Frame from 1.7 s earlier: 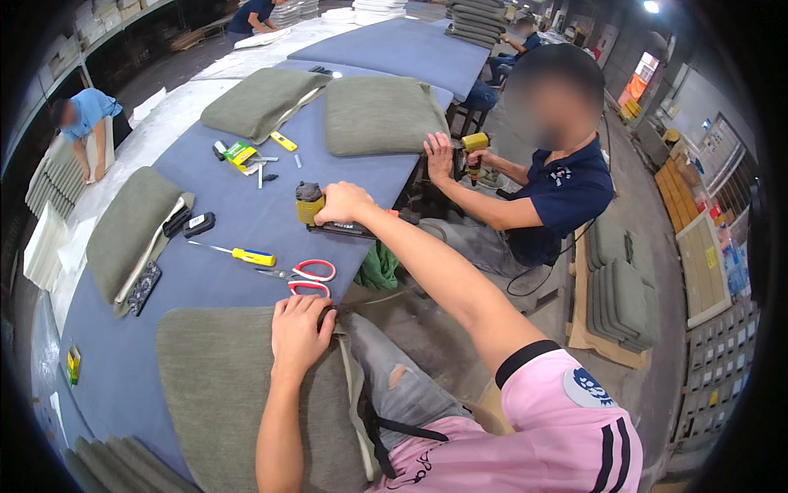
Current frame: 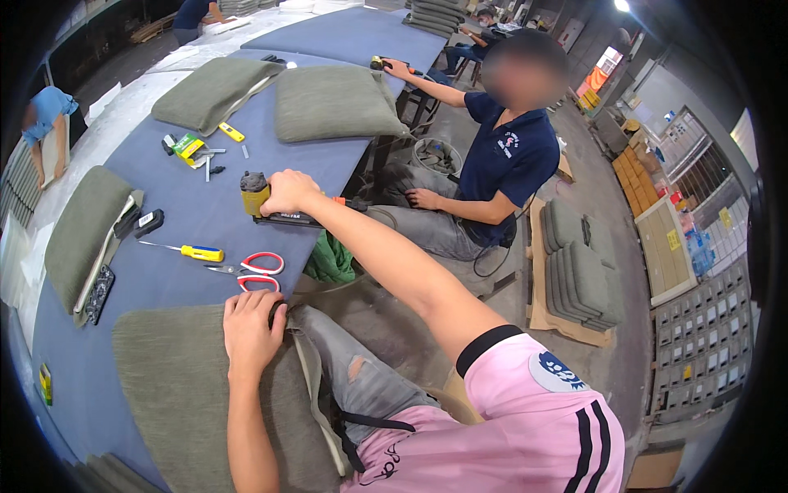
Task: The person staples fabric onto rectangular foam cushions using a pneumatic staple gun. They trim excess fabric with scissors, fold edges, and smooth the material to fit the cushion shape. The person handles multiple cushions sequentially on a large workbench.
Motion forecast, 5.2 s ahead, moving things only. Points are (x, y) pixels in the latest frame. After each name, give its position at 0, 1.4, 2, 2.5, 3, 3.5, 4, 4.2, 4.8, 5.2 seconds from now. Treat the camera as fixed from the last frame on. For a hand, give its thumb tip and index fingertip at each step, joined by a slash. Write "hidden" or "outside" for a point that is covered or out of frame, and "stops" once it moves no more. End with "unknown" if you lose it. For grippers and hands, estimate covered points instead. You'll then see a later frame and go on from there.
grey-green fabric cushion: (209, 401) (209, 401) (209, 401) (209, 401) (209, 401) (214, 411) (221, 432) (227, 482) hidden hidden
yellow pneumatic staple gun: (271, 201) (274, 201) (271, 196) (267, 198) (269, 188) (274, 218) stops
left hand: (282, 308)/(279, 298) (289, 304)/(284, 295) (280, 302)/(281, 290) (277, 301)/(277, 293) (283, 299)/(279, 287) (247, 391)/(221, 362) (262, 492)/outside outside unknown
right hand: (268, 215)/(274, 197) (272, 219)/(271, 197) (269, 211)/(270, 194) (268, 215)/(270, 204) (271, 205)/(270, 181) (294, 320)/(286, 304) (270, 295)/(260, 285) (283, 213)/(248, 222) unknown

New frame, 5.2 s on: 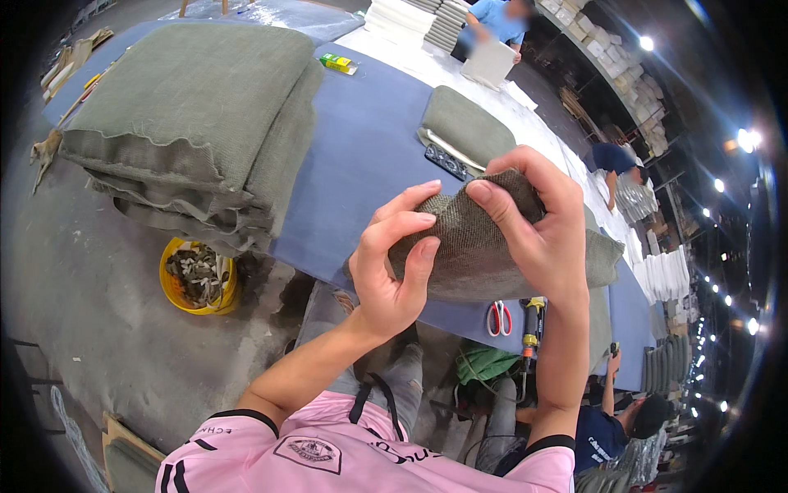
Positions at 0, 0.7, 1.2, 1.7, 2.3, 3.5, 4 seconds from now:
grey-green fabric cushion: (492, 246) (483, 265) (476, 261) (506, 264) (460, 237) (451, 241) (447, 237)
left hand: (438, 241)/(423, 213) (450, 231)/(448, 217) (446, 235)/(443, 224) (429, 250)/(420, 240) (409, 137)/(397, 81) (371, 169)/(378, 125) (358, 169)/(363, 125)
right hand: (470, 195)/(491, 182) (484, 251)/(495, 222) (475, 225)/(487, 211) (466, 227)/(475, 218) (398, 160)/(394, 168) unknown

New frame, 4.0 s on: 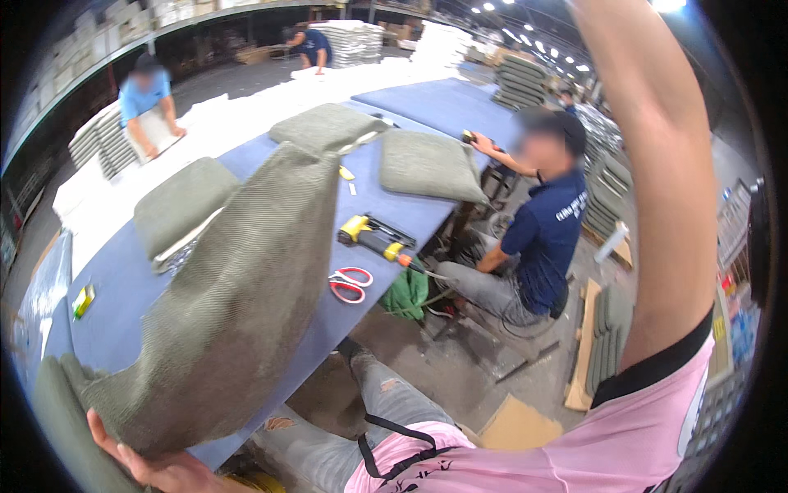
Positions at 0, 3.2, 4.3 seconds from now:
grey-green fabric cushion: (234, 314) (249, 248) (288, 299)
left hand: (118, 442)/(94, 405) (124, 459)/(107, 430) (140, 449)/(131, 414)

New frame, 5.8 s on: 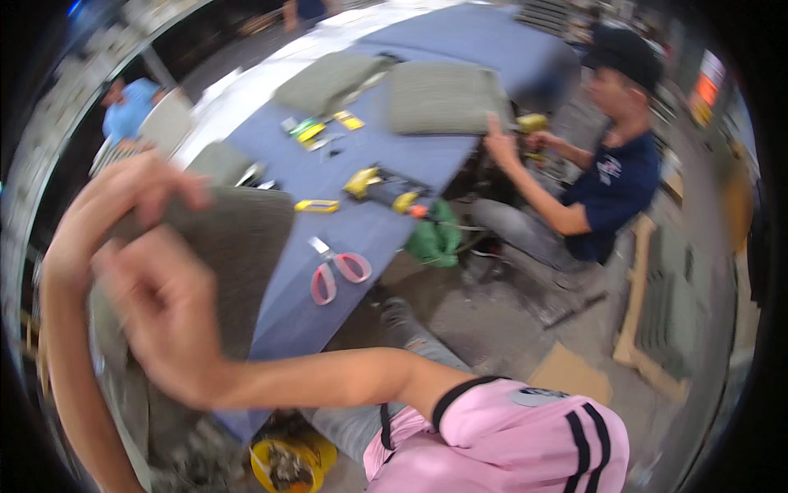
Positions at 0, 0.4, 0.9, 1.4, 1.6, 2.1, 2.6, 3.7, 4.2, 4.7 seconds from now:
grey-green fabric cushion: (222, 265) (218, 280) (202, 263) (211, 270) (209, 287) (213, 294) (216, 299) hidden (217, 268) (216, 289)
yellow pneumatic staple gun: (385, 191) (385, 191) (385, 191) (385, 191) (385, 191) (385, 191) (385, 191) (407, 181) (381, 164) (316, 265)
yellow-handled screwdriver: (310, 206) (310, 206) (310, 206) (310, 206) (310, 206) (287, 153) (281, 75) (352, 211) stops
red and white scissors: (335, 269) (335, 269) (335, 269) (355, 252) (364, 241) stops
left hand: (181, 158)/(191, 204) (283, 167)/(303, 213) (261, 205)/(282, 192) (264, 208)/(266, 186) (270, 216)/(262, 190) (277, 229)/(246, 230) (281, 238)/(246, 239) unknown
right hand: (143, 240)/(151, 261) (269, 220)/(273, 256) (250, 224)/(266, 261) (342, 290)/(339, 279) (337, 238)/(340, 226) (293, 148)/(295, 141) (296, 71)/(286, 74) (389, 195)/(394, 186) (392, 179)/(401, 164) (303, 290)/(305, 246)

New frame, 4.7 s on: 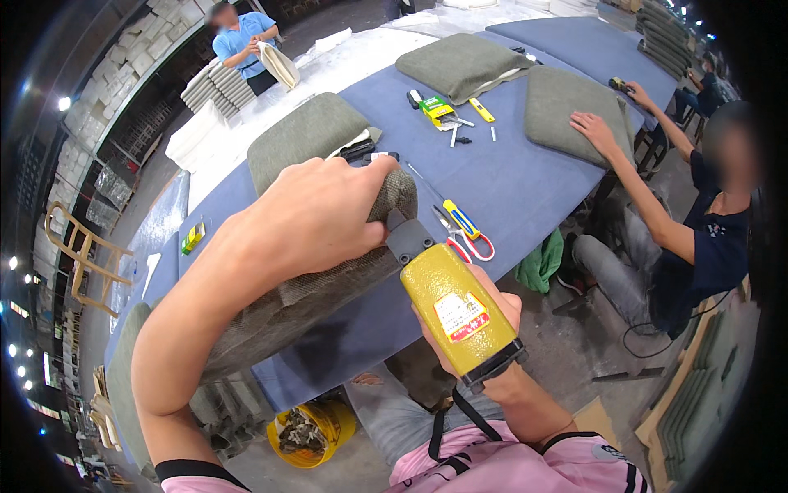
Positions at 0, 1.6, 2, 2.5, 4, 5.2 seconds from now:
grey-green fabric cushion: (295, 290) (246, 302) (326, 333) (344, 312) (355, 319) (329, 324)
yellow pneumatic staple gun: (453, 308) (515, 212) (515, 212) (515, 212) (448, 398) (504, 206)
left hand: (360, 224)/(382, 169) (158, 372)/(182, 365) (366, 411)/(362, 411) (410, 394)/(387, 377) (396, 372)/(372, 371) (365, 375)/(359, 376)
right hand: (411, 318)/(430, 268) (532, 305)/(525, 303) (450, 377)/(445, 381) (408, 368)/(423, 387) (450, 416)/(444, 390) (508, 224)/(515, 201)

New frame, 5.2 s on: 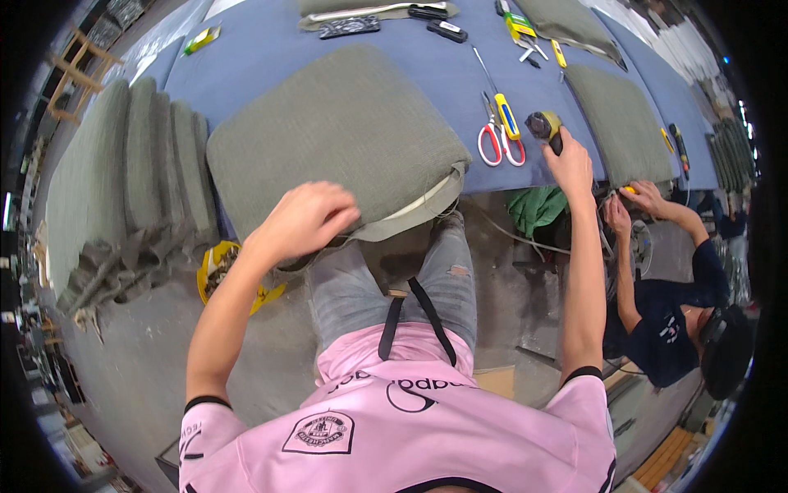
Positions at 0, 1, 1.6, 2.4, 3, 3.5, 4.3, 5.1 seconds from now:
yellow pneumatic staple gun: (548, 132) (537, 133) (515, 215) (433, 235) (478, 240) (468, 233) (464, 230) (458, 236)
left hand: (350, 218)/(341, 218) (413, 197)/(392, 190) (411, 193)/(395, 191) (409, 198)/(390, 193) (440, 182)/(421, 173) (441, 183)/(425, 175) (445, 181)/(427, 175) (430, 189)/(410, 181)
right hand: (540, 150)/(555, 136) (497, 164)/(504, 158) (488, 232)/(495, 208) (425, 261)/(436, 236) (469, 260)/(481, 235) (452, 261)/(473, 220) (450, 247)/(462, 225) (443, 251)/(456, 230)

